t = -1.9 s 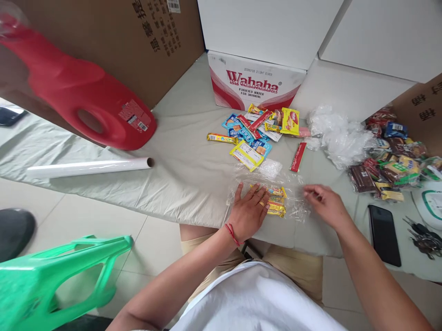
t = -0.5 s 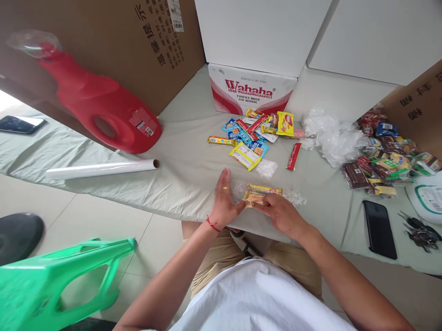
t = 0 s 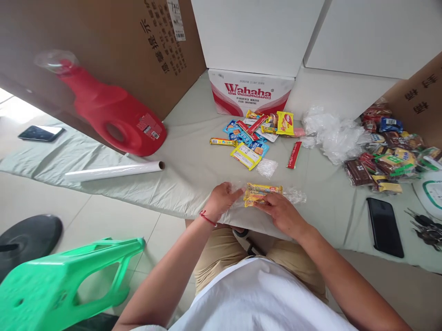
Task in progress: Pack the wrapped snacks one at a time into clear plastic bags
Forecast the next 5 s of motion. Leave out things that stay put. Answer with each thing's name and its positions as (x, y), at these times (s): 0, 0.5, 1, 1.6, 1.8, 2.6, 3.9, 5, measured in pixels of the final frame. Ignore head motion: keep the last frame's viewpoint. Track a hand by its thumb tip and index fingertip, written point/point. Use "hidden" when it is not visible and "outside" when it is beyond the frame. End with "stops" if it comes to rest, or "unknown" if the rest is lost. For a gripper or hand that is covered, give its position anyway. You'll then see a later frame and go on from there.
bunch of gold snack bars: (261, 195) (265, 190) (269, 195) (259, 193) (263, 197) (284, 200) hidden (411, 187)
clear plastic wrap: (269, 195) (276, 193) (278, 196) (259, 193) (264, 197) (285, 200) hidden hidden
left hand: (241, 186)/(235, 187) (261, 195)/(262, 194) (262, 190)/(261, 197) (259, 191)/(248, 183) (262, 196)/(256, 191) (271, 217)/(274, 201) (215, 195)/(216, 192) (224, 191)/(230, 192)
right hand: (266, 207)/(251, 206) (265, 211)/(255, 214) (293, 190)/(293, 192) (269, 195)/(265, 196) (274, 199)/(269, 198) (289, 203)/(287, 192) unknown

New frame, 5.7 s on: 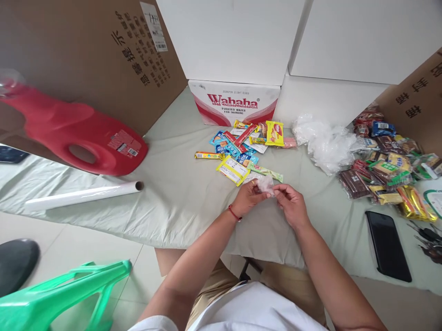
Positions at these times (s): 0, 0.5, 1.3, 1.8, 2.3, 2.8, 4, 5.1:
clear plastic wrap: (266, 186) (270, 187) (271, 193) (274, 193) (271, 190) (278, 200) (298, 223) (294, 215)
left hand: (272, 194)/(267, 188) (266, 187)/(261, 190) (258, 180)/(255, 188) (263, 185)/(257, 179) (266, 187)/(266, 196) (247, 186)/(243, 192) (262, 218)/(260, 219) (256, 204)/(256, 211)
right hand: (275, 190)/(273, 190) (283, 189)/(282, 187) (288, 190)/(287, 192) (295, 187)/(295, 187) (292, 189)/(290, 190) (309, 188)/(311, 191) (294, 224)/(290, 229) (313, 218)/(306, 220)

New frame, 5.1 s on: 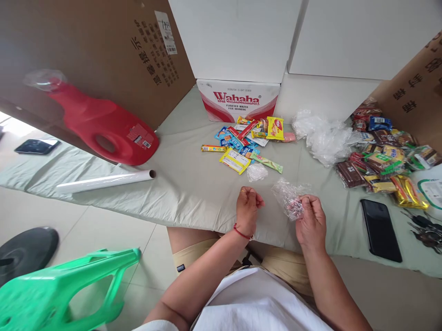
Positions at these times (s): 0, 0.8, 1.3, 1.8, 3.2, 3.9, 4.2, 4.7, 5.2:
clear plastic wrap: (290, 198) (284, 204) (280, 213) (259, 197) (302, 196) (293, 204) (274, 206) (267, 217) (266, 217)
left hand: (256, 188)/(256, 195) (259, 192)/(256, 200) (251, 208)/(245, 213) (235, 193)/(231, 201) (275, 187)/(261, 178) (263, 187)/(264, 193) (239, 197)/(235, 203) (229, 212)/(225, 220) (238, 227)/(227, 225)
right hand: (306, 199)/(301, 202) (313, 197)/(312, 199) (298, 190)/(300, 194) (303, 162)/(297, 167) (297, 211)/(300, 216) (306, 214)/(305, 220) (306, 226)/(305, 232) (313, 223)/(314, 221) (254, 180)/(252, 177)

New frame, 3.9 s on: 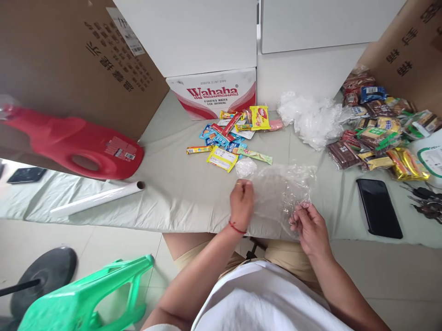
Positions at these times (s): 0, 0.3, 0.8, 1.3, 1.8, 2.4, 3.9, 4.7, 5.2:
clear plastic wrap: (283, 196) (264, 201) (258, 212) (257, 213) (243, 211) (249, 211) (251, 205) stops
red and green stick packet: (256, 155) (256, 155) (256, 155) (256, 155) (256, 155) (256, 155) (263, 140) (268, 143) (268, 143)
yellow snack packet: (223, 159) (223, 159) (223, 159) (223, 159) (223, 159) (223, 159) (223, 159) (248, 131) (266, 111)
left hand: (250, 183)/(252, 189) (226, 197)/(224, 203) (218, 214)/(217, 222) (229, 227)/(219, 226) (186, 240)/(181, 244) (232, 199)/(231, 185) (229, 203)/(225, 184) (228, 203)/(225, 183) (226, 201)/(224, 182)
right hand: (297, 205)/(298, 211) (298, 217)/(299, 222) (305, 213)/(307, 210) (240, 177)/(238, 174) (230, 169)/(233, 170) (258, 177)/(260, 174) (264, 144)/(267, 138) unknown

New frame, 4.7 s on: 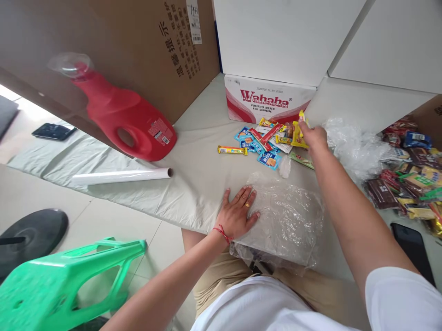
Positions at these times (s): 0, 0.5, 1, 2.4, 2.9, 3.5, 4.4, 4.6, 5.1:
clear plastic wrap: (282, 222) (282, 221) (283, 221) (280, 222) (280, 218) (281, 204) (283, 204) (285, 205) (286, 213)
yellow snack packet: (288, 145) (311, 130) (296, 205) (280, 211) (280, 211) (280, 211) (282, 209) (282, 210) (278, 212)
yellow snack packet: (299, 136) (308, 136) (294, 209) hidden hidden hidden hidden hidden hidden
left hand: (258, 214)/(257, 192) (257, 212)/(256, 191) (258, 203)/(257, 187) (251, 210)/(254, 192) (240, 241)/(250, 239) (229, 200)/(233, 197) (271, 212)/(274, 203) (271, 211)/(274, 204) (264, 215)/(270, 214)

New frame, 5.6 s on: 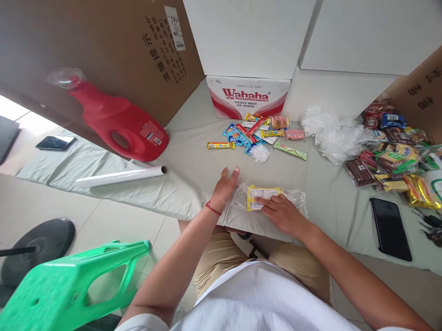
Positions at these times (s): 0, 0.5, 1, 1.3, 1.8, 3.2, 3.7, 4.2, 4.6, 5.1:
clear plastic wrap: (268, 200) (278, 200) (283, 202) (280, 203) (276, 204) (289, 208) outside (424, 172) (412, 172) hidden
clear plastic wrap: (260, 154) (260, 154) (260, 154) (260, 154) (260, 154) (260, 154) (260, 154) (260, 154) (260, 154) (268, 165)
yellow snack packet: (265, 198) (267, 196) (270, 198) (271, 199) (269, 199) (289, 208) outside (425, 172) (412, 172) hidden
left hand: (237, 173)/(233, 171) (251, 195)/(253, 194) (265, 213)/(272, 195) (264, 213)/(272, 197) (265, 213)/(272, 197) (288, 240)/(304, 225) (222, 190)/(225, 188) (218, 191)/(220, 189) (217, 191)/(220, 190) (262, 163)/(260, 164)
right hand: (267, 211)/(263, 215) (265, 211)/(261, 213) (316, 187)/(309, 187) (296, 202)/(300, 207) (293, 200)/(293, 195) (299, 212)/(293, 216) outside (438, 170)/outside (278, 157)/(277, 156) (273, 162)/(275, 162)

